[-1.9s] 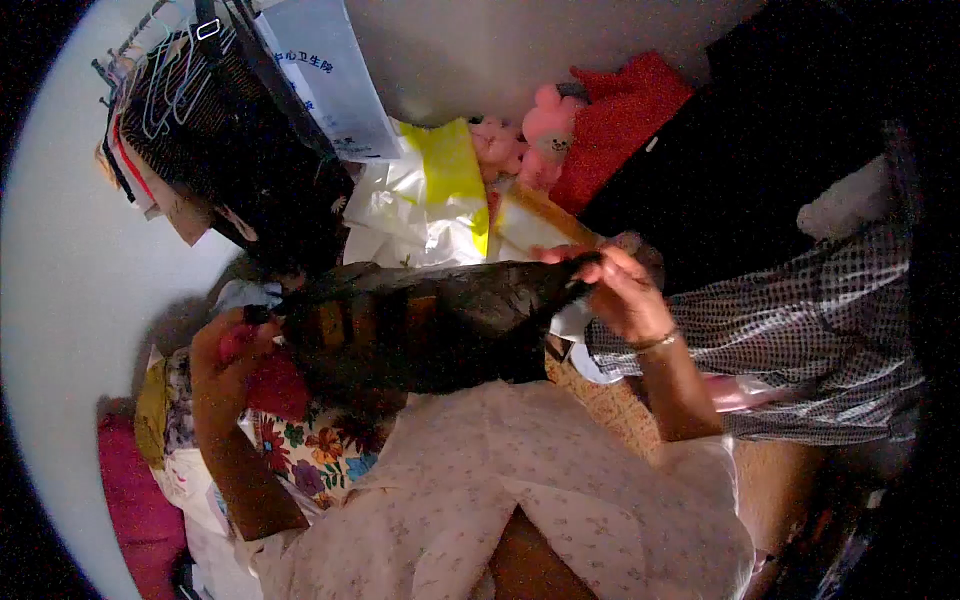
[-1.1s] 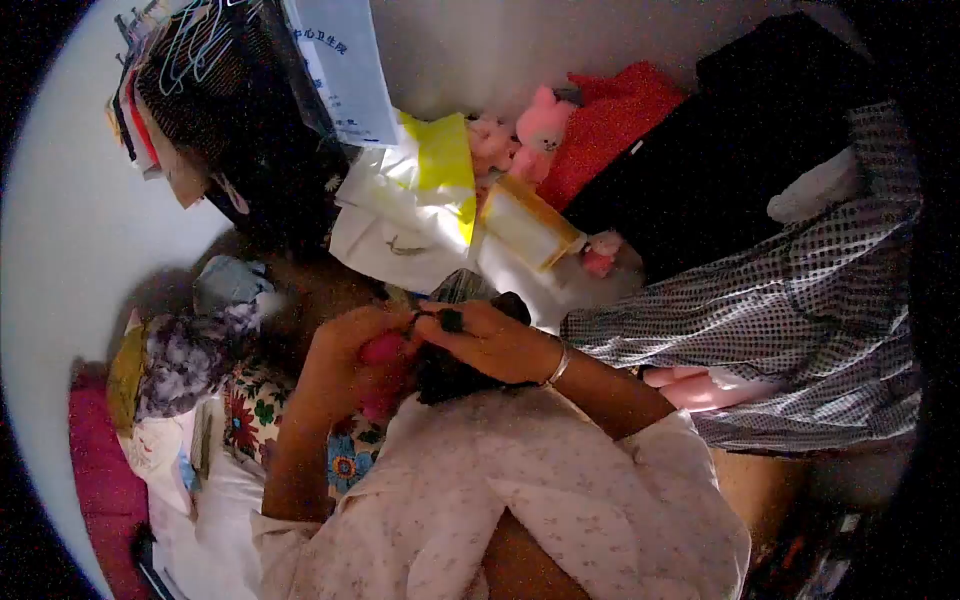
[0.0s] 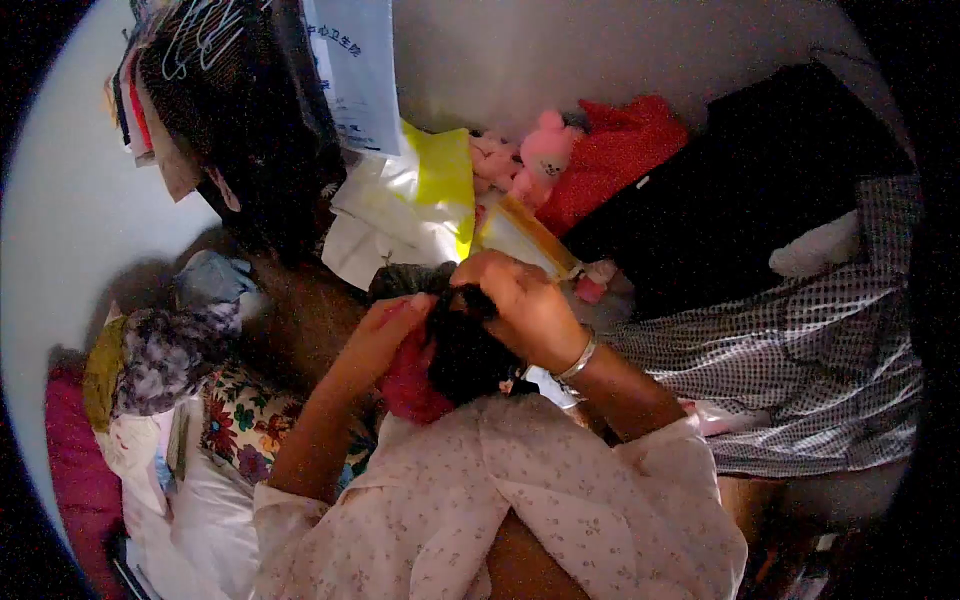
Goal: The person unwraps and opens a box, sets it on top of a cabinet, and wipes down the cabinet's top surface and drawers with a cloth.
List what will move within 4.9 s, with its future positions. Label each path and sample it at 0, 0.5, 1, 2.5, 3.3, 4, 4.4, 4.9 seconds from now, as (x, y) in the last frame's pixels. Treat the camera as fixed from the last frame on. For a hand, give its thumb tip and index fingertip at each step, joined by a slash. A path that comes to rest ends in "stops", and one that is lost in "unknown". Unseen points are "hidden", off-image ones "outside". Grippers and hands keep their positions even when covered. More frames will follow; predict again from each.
black plastic bag: (468, 348) (346, 317) (299, 355) (371, 322) (389, 326) (419, 332) (419, 332) hidden
pink cloth with black trim: (410, 379) (334, 395) (269, 408) (361, 303) (402, 302) (476, 299) (559, 439) (686, 576)
yellow box: (525, 237) (525, 237) (525, 237) (525, 237) (525, 237) (525, 237) (549, 275) (667, 506)
left hand: (428, 306)/(437, 311) (276, 338)/(292, 329) (238, 382)/(246, 375) (348, 270)/(349, 271) (352, 267)/(356, 273) (463, 235)/(465, 214) (522, 273)/(534, 251) (669, 501)/(676, 487)
right hand: (478, 300)/(461, 289) (362, 352)/(352, 337) (319, 327)/(324, 322) (352, 331)/(351, 331) (376, 300)/(379, 301) (467, 312)/(489, 293) (573, 441)/(565, 419) (680, 588)/(688, 571)

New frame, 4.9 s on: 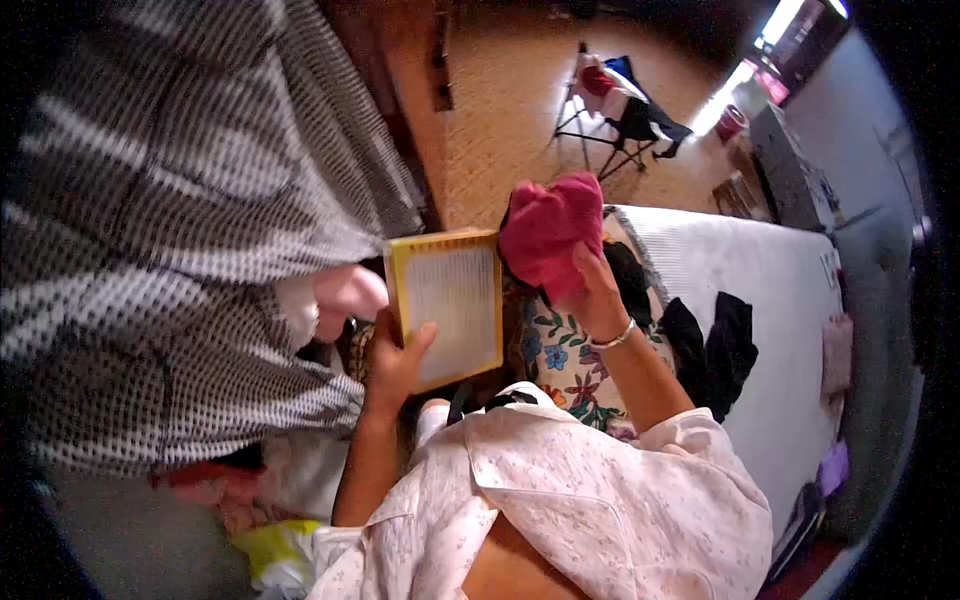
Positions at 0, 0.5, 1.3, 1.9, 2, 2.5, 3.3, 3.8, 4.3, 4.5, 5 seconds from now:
pink cloth with black trim: (550, 232) (551, 194) (532, 59) (565, 13) (553, 24) (679, 61) (636, 67) (674, 60) (747, 104) (762, 133) (785, 163)
yellow box: (446, 309) (506, 191) (462, 129) (525, 51) (522, 54) (626, 63) (623, 35) (646, 22) (712, 62) (725, 83) (753, 118)
left hand: (432, 328)/(415, 308) (495, 218)/(496, 194) (457, 128)/(492, 139) (515, 43)/(508, 50) (521, 43)/(520, 48) (603, 34)/(614, 48) (610, 21)/(613, 17) outside (711, 28)/(715, 30) (725, 48)/(726, 48) (752, 89)/(751, 90)
right hand: (571, 248)/(544, 222) (540, 229)/(556, 163) (535, 73)/(528, 64) (561, 16)/(566, 21) (552, 41)/(561, 32) (681, 64)/(671, 64) (628, 58)/(625, 67) (684, 60)/(676, 56) (747, 101)/(743, 100) (759, 126)/(759, 135) (782, 154)/(782, 165)

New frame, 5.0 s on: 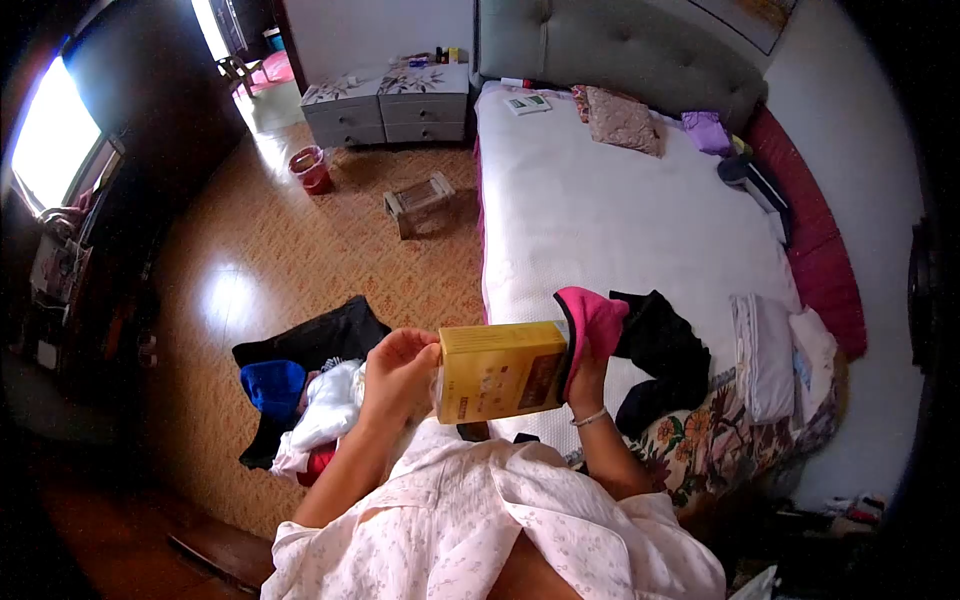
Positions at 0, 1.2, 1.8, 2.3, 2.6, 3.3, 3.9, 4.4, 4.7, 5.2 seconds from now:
pink cloth with black trim: (590, 325) (408, 96) (418, 47) (364, 50) (342, 50) (327, 50) (343, 108) (345, 131) (347, 113) (372, 94)
yellow box: (502, 371) (367, 144) (391, 83) (353, 64) (328, 59) (329, 49) (339, 105) (344, 129) (344, 117) (360, 109)
left hand: (434, 345)/(433, 341) (321, 146)/(323, 149) (360, 94)/(357, 92) (329, 50)/(331, 50) (306, 48)/(307, 46) (308, 42)/(307, 40) (316, 100)/(315, 98) (322, 126)/(324, 127) (329, 110)/(330, 114) (362, 107)/(347, 103)
right hand: (583, 334)/(577, 317) (409, 127)/(421, 115) (417, 70)/(422, 67) (376, 55)/(368, 67) (353, 57)/(345, 67) (331, 56)/(325, 68) (346, 111)/(343, 120) (346, 137)/(343, 146) (346, 121)/(340, 130) (370, 98)/(364, 104)

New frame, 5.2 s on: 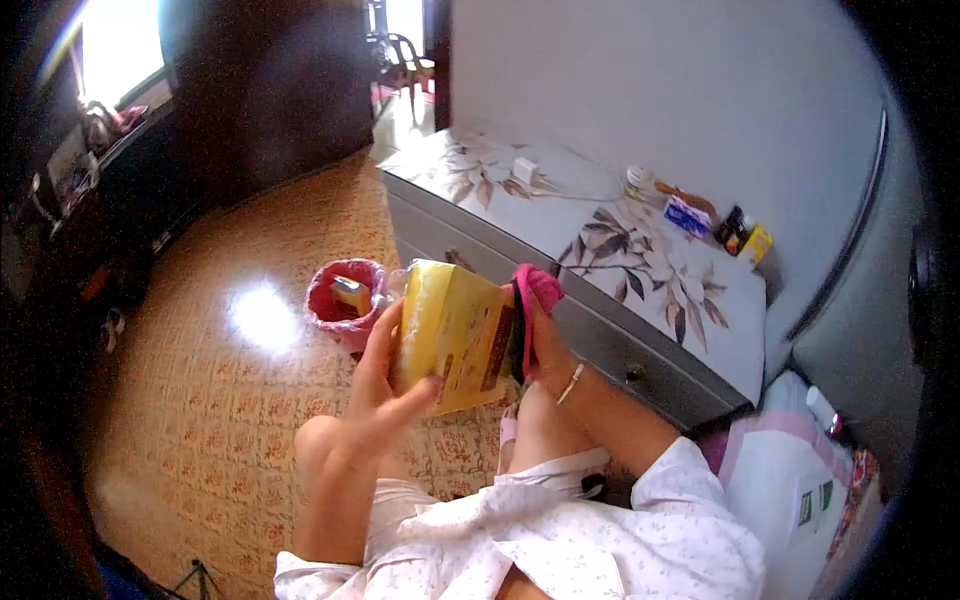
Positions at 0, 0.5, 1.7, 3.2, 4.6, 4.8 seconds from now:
pink cloth with black trim: (533, 307) (425, 301) (419, 310) (649, 275) stops
yellow box: (454, 337) (399, 369) (422, 369) (433, 353) (392, 331) (397, 340)
left hand: (437, 382)/(404, 299) (378, 397)/(375, 332) (400, 347)/(397, 332) (373, 331)/(377, 331) (339, 331)/(339, 331) (346, 318)/(348, 319)
right hand: (527, 285)/(499, 293) (436, 299)/(401, 296) (438, 314)/(399, 322) (476, 368)/(450, 315) (424, 320)/(420, 305) (417, 342)/(400, 315)

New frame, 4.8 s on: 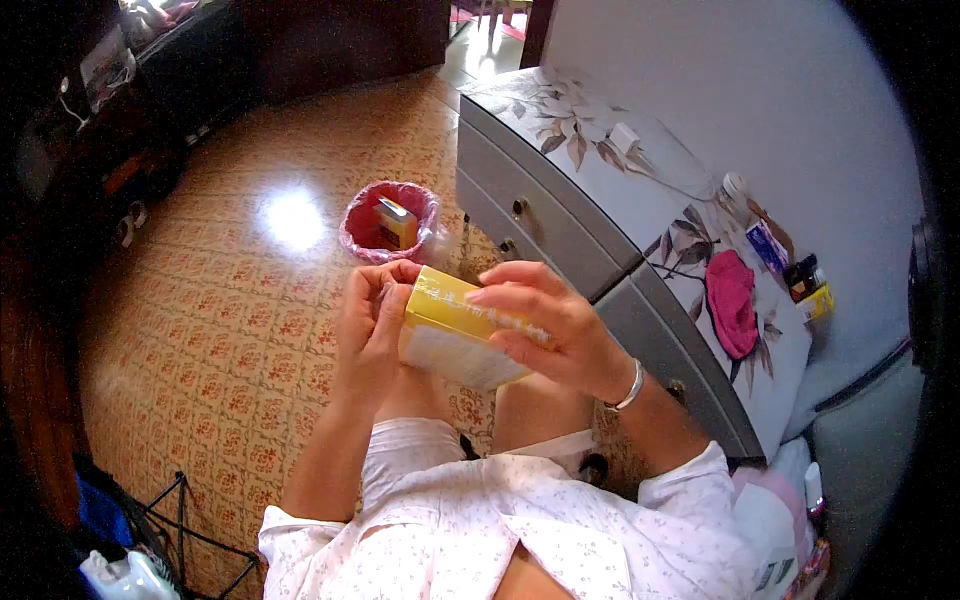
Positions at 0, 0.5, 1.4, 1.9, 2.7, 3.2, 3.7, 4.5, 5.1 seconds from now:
yellow box: (468, 330) (507, 414) (491, 464) (497, 462) (446, 447) (473, 449) (478, 442) (447, 342) (416, 277)
clear plastic wrapper: hidden hidden hidden (516, 363) (500, 392) (475, 418) (477, 441) (484, 326) (453, 249)
left hand: (404, 284)/(405, 284) (508, 331)/(504, 331) (513, 371)/(512, 371) (470, 370)/(480, 330) (376, 336)/(445, 350) (442, 339)/(489, 376) (448, 343)/(481, 377) (368, 242)/(420, 268) (329, 209)/(358, 215)
right hand: (495, 339)/(482, 302) (529, 414)/(530, 392) (514, 391)/(530, 391) (535, 349)/(546, 360) (520, 381)/(529, 370) (491, 419)/(485, 406) (500, 450)/(504, 438) (497, 367)/(493, 344) (445, 298)/(439, 290)

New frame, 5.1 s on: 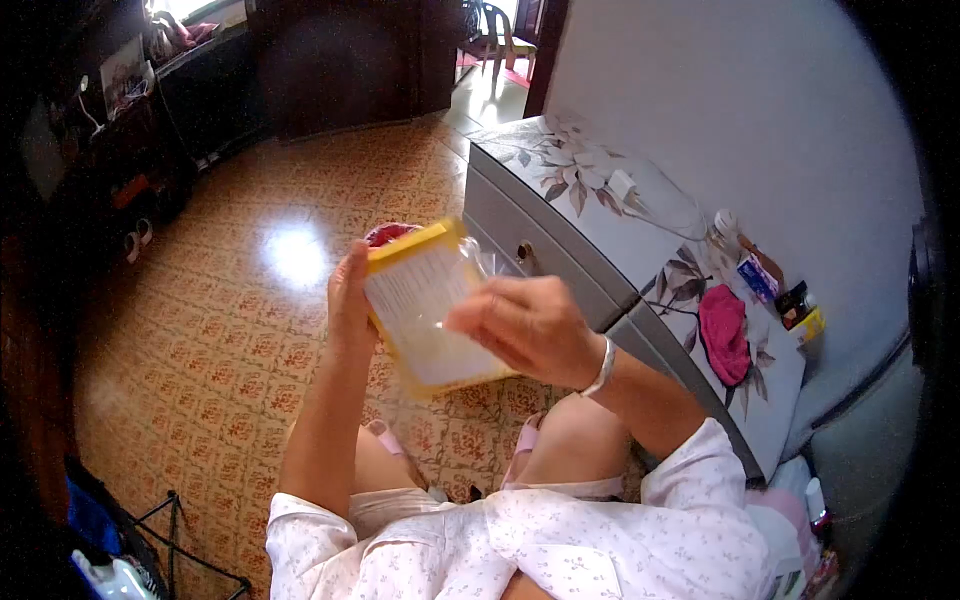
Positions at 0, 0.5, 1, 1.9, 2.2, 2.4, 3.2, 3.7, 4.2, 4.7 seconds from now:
yellow box: (435, 312) (409, 289) (357, 278) (315, 273) (305, 283) (295, 289) (299, 281) (319, 265) (439, 257) (552, 293)
clear plastic wrapper: (477, 285) (463, 304) (486, 338) (487, 315) (472, 263) (409, 178) (384, 295) (395, 273) hidden hidden
left hand: (358, 245)/(382, 253) (311, 241)/(348, 246) (258, 253)/(285, 236) (244, 276)/(265, 254) (221, 287)/(240, 262) (215, 289)/(233, 272) (212, 283)/(233, 271) (271, 258)/(271, 260) (430, 258)/(399, 218) (548, 293)/(534, 264)
right hand: (469, 328)/(465, 320) (484, 372)/(485, 364) (559, 317)/(556, 313) (567, 200)/(559, 213) (479, 149)/(471, 155) (425, 123)/(422, 124) (385, 290)/(393, 296) (392, 262)/(394, 254) (466, 256)/(474, 220) (575, 280)/(573, 260)

